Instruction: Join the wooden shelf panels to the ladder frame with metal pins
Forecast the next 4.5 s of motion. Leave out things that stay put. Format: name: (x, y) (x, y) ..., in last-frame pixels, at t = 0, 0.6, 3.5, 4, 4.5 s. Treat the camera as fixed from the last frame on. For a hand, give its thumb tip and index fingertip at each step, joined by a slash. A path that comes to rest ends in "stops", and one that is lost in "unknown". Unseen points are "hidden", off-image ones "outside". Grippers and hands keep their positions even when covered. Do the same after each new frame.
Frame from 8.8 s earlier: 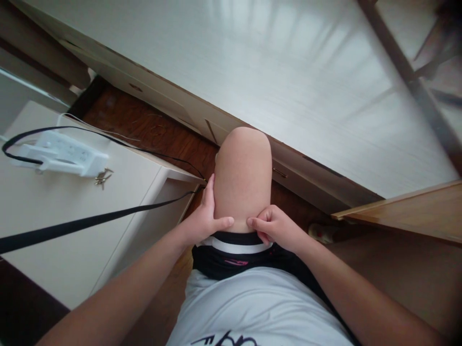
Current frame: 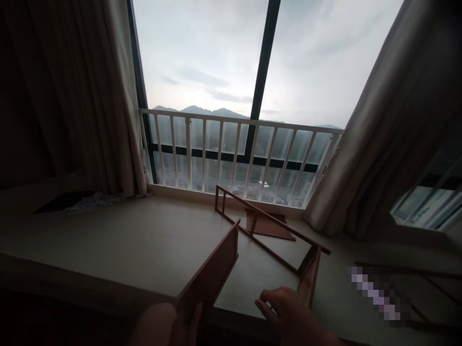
wooden ladder frame with attached shelf: (269, 234) (269, 234) (247, 240) (250, 245) (247, 260)
wooden shelf panel: (211, 277) (230, 256) (159, 247) (133, 249) (165, 244)
left hand: (198, 311)/(198, 307) (220, 278)/(222, 278) (136, 275)/(129, 268) (100, 292)/(92, 279) unknown
right hand: (258, 299)/(263, 313) (264, 311)/(273, 326) (240, 298)/(249, 283) (232, 292)/(242, 288) (203, 325)/(219, 311)

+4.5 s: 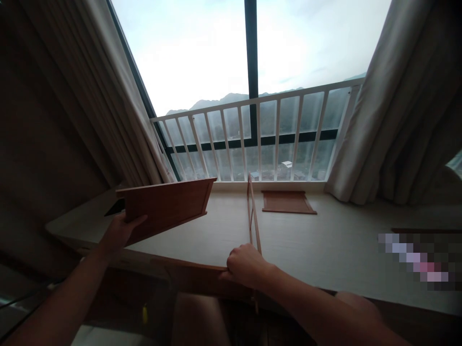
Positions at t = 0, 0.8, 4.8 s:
wooden shelf panel: (186, 225) (214, 221) hidden
right hand: (219, 276)/(233, 269) (268, 228)/(267, 233) unknown

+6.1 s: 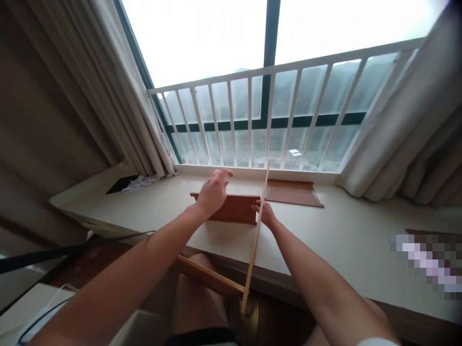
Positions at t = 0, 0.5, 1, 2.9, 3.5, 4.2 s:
wooden ladder frame with attached shelf: (258, 234) (255, 225) (257, 228) (255, 232) (259, 226) (261, 218)
wooden shelf panel: (230, 209) (225, 204) (224, 203) (230, 198) (232, 198) (228, 200)
small metal pin: hidden hidden hidden hidden (270, 186) (259, 188)
left hand: (226, 182)/(232, 177) (252, 187)/(255, 185) (253, 189)/(254, 188) (257, 193)/(269, 194) (258, 192)/(268, 194) (259, 190)/(260, 187)
right hand: (252, 206)/(257, 209) (253, 207)/(252, 206) (253, 210)/(255, 210) (254, 212)/(255, 210) (272, 189)/(269, 185) (262, 186)/(259, 193)

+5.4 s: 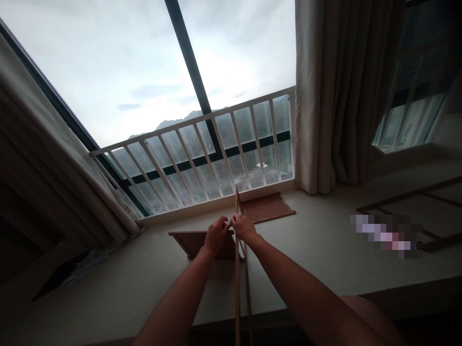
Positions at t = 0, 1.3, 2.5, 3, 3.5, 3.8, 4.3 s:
wooden ladder frame with attached shelf: (241, 255) (240, 262) (238, 270) (248, 269) (262, 263) (269, 267) (270, 272)
left hand: (230, 224)/(228, 223) (233, 235)/(228, 234) (236, 236)/(231, 229) (237, 237)/(231, 233) (234, 238)/(231, 234) stops
right hand: (232, 219)/(232, 224) (231, 217)/(231, 223) (228, 218)/(229, 224) (235, 220)/(233, 224) (245, 230)/(243, 236) (249, 240)/(247, 245) (255, 248)/(257, 252)

